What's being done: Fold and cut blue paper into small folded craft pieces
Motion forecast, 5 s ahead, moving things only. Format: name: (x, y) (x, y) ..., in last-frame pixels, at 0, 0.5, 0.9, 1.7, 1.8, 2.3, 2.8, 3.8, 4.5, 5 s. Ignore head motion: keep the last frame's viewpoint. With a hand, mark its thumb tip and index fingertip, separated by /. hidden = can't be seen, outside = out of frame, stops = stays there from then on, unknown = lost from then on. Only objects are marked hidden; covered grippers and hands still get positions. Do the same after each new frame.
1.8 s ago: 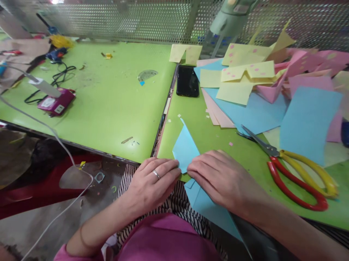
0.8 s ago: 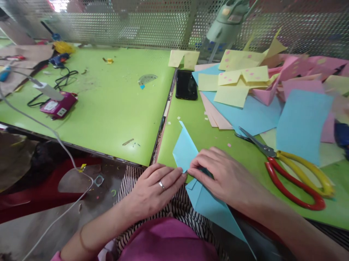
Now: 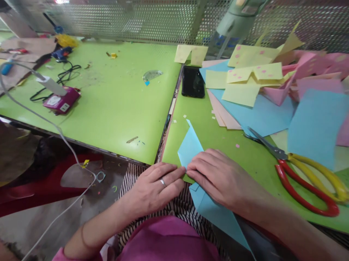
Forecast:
left hand: (176, 182)/(184, 180) (177, 184)/(190, 176) (176, 184)/(191, 175) (178, 181)/(190, 170) (177, 181)/(190, 171) (178, 183)/(191, 172) (175, 182)/(191, 174) (187, 177)/(188, 176) (186, 171)/(188, 170) (177, 190)/(190, 178)
right hand: (189, 169)/(190, 174) (191, 167)/(189, 172) (198, 170)/(199, 174) (199, 170)/(202, 174) (202, 170)/(202, 174) (212, 180)/(196, 173) (200, 171)/(200, 174) (199, 170)/(198, 179) (198, 170)/(200, 177) (198, 170)/(202, 176)

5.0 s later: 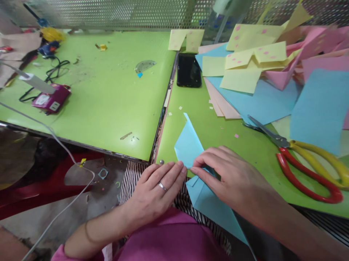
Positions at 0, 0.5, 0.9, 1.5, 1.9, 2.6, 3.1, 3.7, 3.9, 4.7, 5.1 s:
left hand: (174, 184)/(186, 172) (174, 182)/(187, 170) (175, 182)/(187, 170) (176, 183)/(187, 170) (187, 172)/(190, 161) (189, 167)/(186, 167) (188, 164)/(184, 164) (181, 160)/(184, 161) (180, 165)/(189, 164) (178, 182)/(193, 171) (176, 181)/(192, 170)
right hand: (194, 163)/(198, 169) (194, 162)/(199, 169) (201, 175)/(187, 166) (208, 182)/(191, 167) (212, 170)/(204, 161) (203, 167)/(202, 169) (195, 164)/(199, 168) (200, 158)/(204, 168) (200, 158)/(202, 168) (217, 169)/(198, 162) (206, 151)/(207, 146)

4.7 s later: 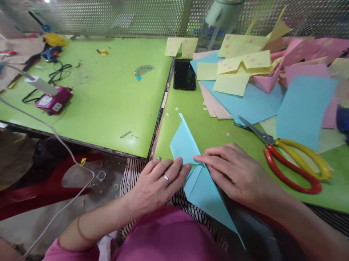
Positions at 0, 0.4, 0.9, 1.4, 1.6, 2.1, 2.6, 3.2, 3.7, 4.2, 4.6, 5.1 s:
folded blue paper glasses: (195, 168) (196, 168) (197, 167) (197, 168) (197, 169) (196, 167) (195, 169) (194, 170) (197, 169) (205, 184) (219, 167) (208, 143)
left hand: (175, 177)/(188, 167) (173, 176)/(188, 166) (172, 176)/(188, 166) (173, 176)/(187, 165) (173, 176)/(188, 165) (175, 175)/(188, 164) (177, 175)/(188, 164) (167, 174)/(179, 162) (178, 176)/(190, 169) (190, 194)/(211, 185) (208, 179)/(221, 164) (193, 165)/(197, 146)
right hand: (210, 165)/(193, 158) (199, 147)/(200, 142) (194, 153)/(198, 155) (195, 158)/(199, 154) (196, 158)/(199, 153) (195, 150)/(193, 154) (206, 171)/(192, 164) (202, 170)/(192, 167) (239, 172)/(217, 161) (232, 181)/(206, 169) (239, 175)/(237, 132) (226, 145)/(216, 141)

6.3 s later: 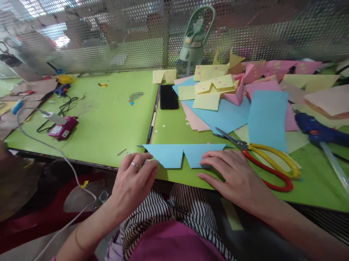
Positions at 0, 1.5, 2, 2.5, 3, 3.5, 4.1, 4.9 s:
left hand: (154, 164)/(157, 161) (154, 138)/(157, 118) (186, 171)/(186, 165) (182, 175)/(185, 164) (181, 176)/(185, 164) (180, 176)/(185, 164) (181, 175)/(184, 166) (181, 177)/(183, 169)
right hand: (200, 172)/(201, 164) (201, 152)/(195, 144) (196, 156)/(192, 146) (195, 155)/(189, 153) (198, 158)/(185, 155) (200, 162)/(186, 157) (205, 163)/(188, 157) (202, 159)/(190, 153)

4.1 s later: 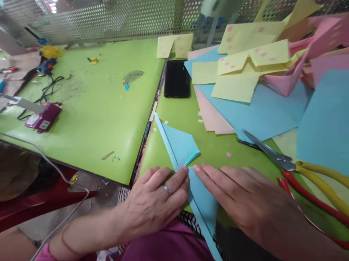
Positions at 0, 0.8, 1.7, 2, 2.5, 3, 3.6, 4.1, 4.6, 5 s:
folded blue paper glasses: (190, 170) (194, 168) (194, 170) (196, 184) (220, 168) (227, 134) (222, 110) (218, 116) (217, 115) (226, 117)
left hand: (181, 195)/(188, 182) (182, 197)/(185, 185) (182, 197)/(187, 186) (182, 211)/(200, 204) (214, 176)/(229, 157) (154, 104)/(151, 90) (179, 131)/(176, 134) (176, 135)/(170, 138) (172, 134)/(167, 139) (175, 148)/(184, 137)
right hand: (221, 186)/(194, 171) (216, 177)/(198, 164) (223, 184)/(207, 167) (226, 224)/(202, 201) (229, 207)/(227, 193) (279, 174)/(266, 154) (279, 148)/(262, 138) (278, 147)/(267, 141) (265, 147)/(259, 142) (262, 147)/(264, 145)

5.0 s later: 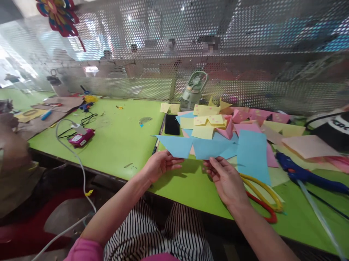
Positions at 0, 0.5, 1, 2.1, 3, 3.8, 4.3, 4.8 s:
folded blue paper glasses: (194, 144) (191, 145) (186, 147) (187, 147) (180, 172) (182, 174) stops
left hand: (172, 159)/(177, 153) (170, 149)/(171, 151) (169, 154)/(170, 150) (168, 156)/(169, 151) (155, 161)/(157, 151) (196, 206)/(185, 178) (196, 205)/(186, 176) (195, 202)/(187, 179)
right hand: (208, 157)/(212, 159) (210, 157)/(212, 159) (207, 159)/(208, 159) (203, 160)/(206, 160) (202, 192)/(189, 187) (193, 175)/(189, 173) (198, 183)/(187, 176) (200, 185)/(188, 180)

